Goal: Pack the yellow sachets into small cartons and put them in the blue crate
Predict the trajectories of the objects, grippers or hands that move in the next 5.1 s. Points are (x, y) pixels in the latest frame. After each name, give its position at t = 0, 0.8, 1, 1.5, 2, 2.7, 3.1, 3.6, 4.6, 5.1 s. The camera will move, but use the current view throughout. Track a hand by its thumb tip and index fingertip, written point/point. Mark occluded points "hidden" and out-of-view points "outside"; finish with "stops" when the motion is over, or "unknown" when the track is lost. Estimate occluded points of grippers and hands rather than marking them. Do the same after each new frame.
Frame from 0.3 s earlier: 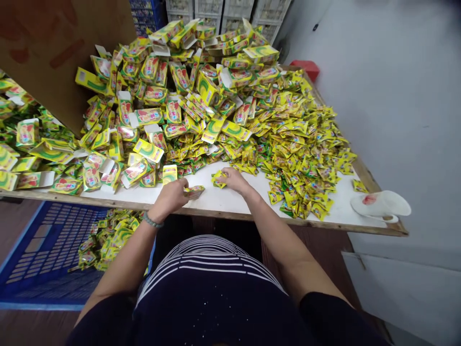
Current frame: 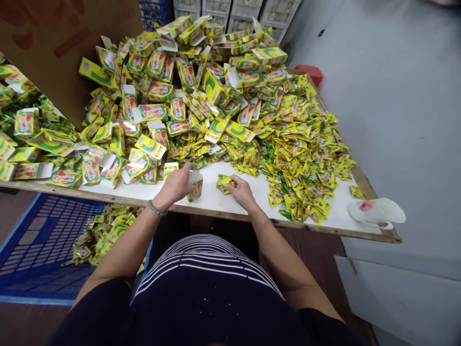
small yellow carton: (194, 186) (210, 195) (209, 195) (203, 199) (196, 204) (202, 195) (199, 198) (198, 199) (197, 199) (186, 191)
green sachet: (223, 184) (218, 178) (218, 180) (210, 183) hidden hidden hidden hidden hidden hidden
yellow sachet: (226, 183) (223, 176) (222, 178) (212, 180) (205, 188) hidden hidden hidden hidden hidden
left hand: (194, 186)/(194, 170) (217, 185)/(212, 175) (217, 192)/(213, 184) (214, 200)/(209, 191) (212, 203)/(208, 195) (207, 187)/(199, 174) (204, 191)/(201, 185) (201, 191)/(192, 182) (200, 192)/(201, 184) (179, 186)/(183, 183)
right hand: (223, 184)/(226, 184) (226, 176)/(224, 177) (223, 179)/(222, 180) (210, 177)/(213, 177) (209, 187)/(212, 189) (208, 180)/(210, 181) (205, 190)/(204, 189) (202, 187)/(201, 188) (204, 192)/(198, 187) (214, 174)/(211, 172)

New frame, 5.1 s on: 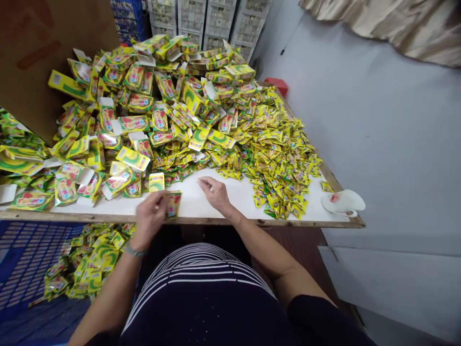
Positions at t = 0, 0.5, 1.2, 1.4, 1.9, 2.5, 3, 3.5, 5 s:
small yellow carton: (156, 183) (155, 190) (182, 197) (183, 201) (189, 203) (188, 204) (186, 211) (186, 207) (180, 210)
green sachet: hidden (189, 175) (193, 180) (197, 185) (196, 190) (195, 192) hidden hidden hidden
yellow sachet: hidden hidden hidden hidden hidden (235, 174) (199, 190) (196, 188) hidden
left hand: (166, 199)/(169, 196) (159, 190)/(145, 191) (185, 192)/(181, 188) (189, 194)/(185, 189) (193, 196)/(188, 195) (193, 196)/(186, 194) (192, 202)/(187, 197) (193, 198)/(189, 192) (181, 203)/(174, 193)
right hand: (200, 183)/(197, 182) (189, 178)/(184, 174) (200, 179)/(199, 179) (202, 184)/(200, 183) (222, 172)/(218, 170) (232, 175)/(229, 170) (199, 197)/(198, 196) (194, 186)/(202, 186) (183, 203)/(185, 200)

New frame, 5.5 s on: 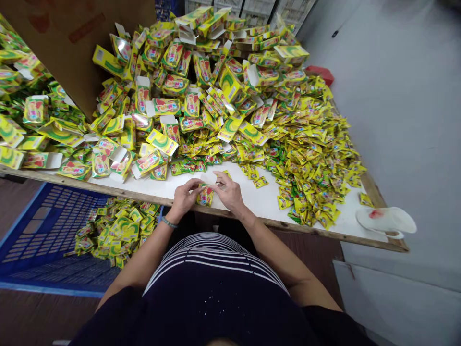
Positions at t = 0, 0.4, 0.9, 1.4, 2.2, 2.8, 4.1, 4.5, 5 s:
left hand: (205, 189)/(202, 185) (204, 189)/(195, 181) (204, 189)/(196, 181) (204, 189)/(201, 177) (202, 189)/(204, 185) (134, 193)/(133, 190) (210, 185)/(202, 184) (170, 159)/(170, 148) (166, 147)/(168, 140)
right hand: (209, 185)/(209, 177) (204, 187)/(204, 187) (205, 182)/(206, 185) (207, 183)/(208, 185) (209, 189)/(205, 185) (202, 172)/(195, 167) (212, 181)/(216, 183) (212, 186)/(220, 187) (218, 185)/(225, 187)

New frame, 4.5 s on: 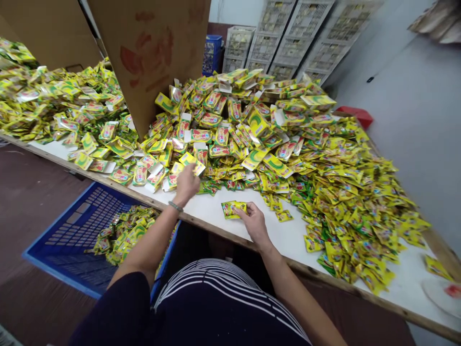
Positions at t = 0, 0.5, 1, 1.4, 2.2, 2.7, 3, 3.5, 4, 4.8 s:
small yellow carton: (192, 163) (192, 160) (234, 215) (237, 219) stops
pair of yellow and green sachets: (233, 209) (240, 209) (262, 194) (252, 202) (243, 205) hidden hidden hidden hidden hidden
left hand: (199, 177)/(200, 168) (197, 167)/(199, 161) (236, 202)/(237, 198) (243, 213)/(238, 204) (242, 214)/(239, 206) (240, 213)/(237, 205) (237, 211)/(229, 198) (239, 213)/(234, 208) (238, 213)/(230, 204) (236, 213)/(238, 210)
right hand: (234, 208)/(241, 212) (240, 209)/(247, 213) (258, 193)/(263, 193) (255, 201)/(259, 204) (242, 202)/(242, 205) (235, 209)/(238, 218) (245, 208)/(244, 202) (243, 210)/(241, 203) (240, 206)/(239, 209) (239, 213)/(235, 209)

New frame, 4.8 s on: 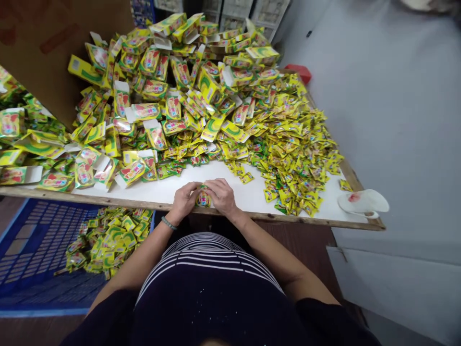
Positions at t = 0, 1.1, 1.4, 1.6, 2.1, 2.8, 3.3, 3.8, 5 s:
small yellow carton: (131, 173) (131, 173) (131, 173) (131, 173) (131, 173) (131, 173) (175, 174) (198, 192) (198, 193)
pair of yellow and green sachets: hidden (214, 183) (213, 183) (202, 186) (198, 187) (200, 191) (222, 177) (230, 182) (204, 180)
left hand: (201, 190)/(203, 186) (178, 168)/(182, 169) (192, 176)/(189, 178) (199, 182)/(194, 183) (194, 183)/(190, 186) (182, 184)/(174, 173) (180, 171)/(166, 160) (191, 195)/(202, 182) (202, 189)/(202, 183)
right hand: (204, 189)/(200, 186) (213, 185)/(218, 184) (213, 179)/(216, 178) (203, 184)/(206, 181) (201, 185)/(203, 183) (198, 192)/(200, 186) (222, 176)/(225, 174) (230, 180)/(232, 179) (205, 176)/(201, 175)

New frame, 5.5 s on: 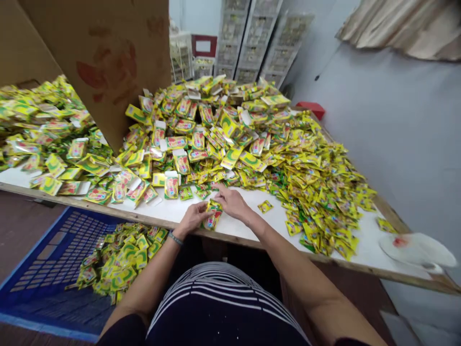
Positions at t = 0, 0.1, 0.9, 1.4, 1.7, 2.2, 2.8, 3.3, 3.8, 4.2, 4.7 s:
green sachet: hidden hidden (202, 193) (202, 193) (202, 193) (202, 193) (202, 193) (202, 193) (200, 202) (207, 208) (223, 209)
left hand: (217, 212)/(214, 208) (216, 211)/(214, 206) (212, 211)/(207, 200) (215, 213)/(211, 207) (214, 213)/(206, 204) (214, 213)/(206, 203) (207, 208)/(208, 204) (188, 205)/(188, 198) (198, 205)/(199, 206) (208, 204)/(201, 206) (220, 206)/(210, 207)
right hand: (214, 198)/(205, 189) (212, 201)/(204, 192) (218, 203)/(218, 202) (217, 204)/(216, 202) (213, 207)/(211, 209) (213, 204)/(215, 208) (225, 198)/(221, 198) (225, 199)/(226, 191) (231, 199)/(228, 193) (229, 200)/(228, 193) (228, 202)/(227, 192)

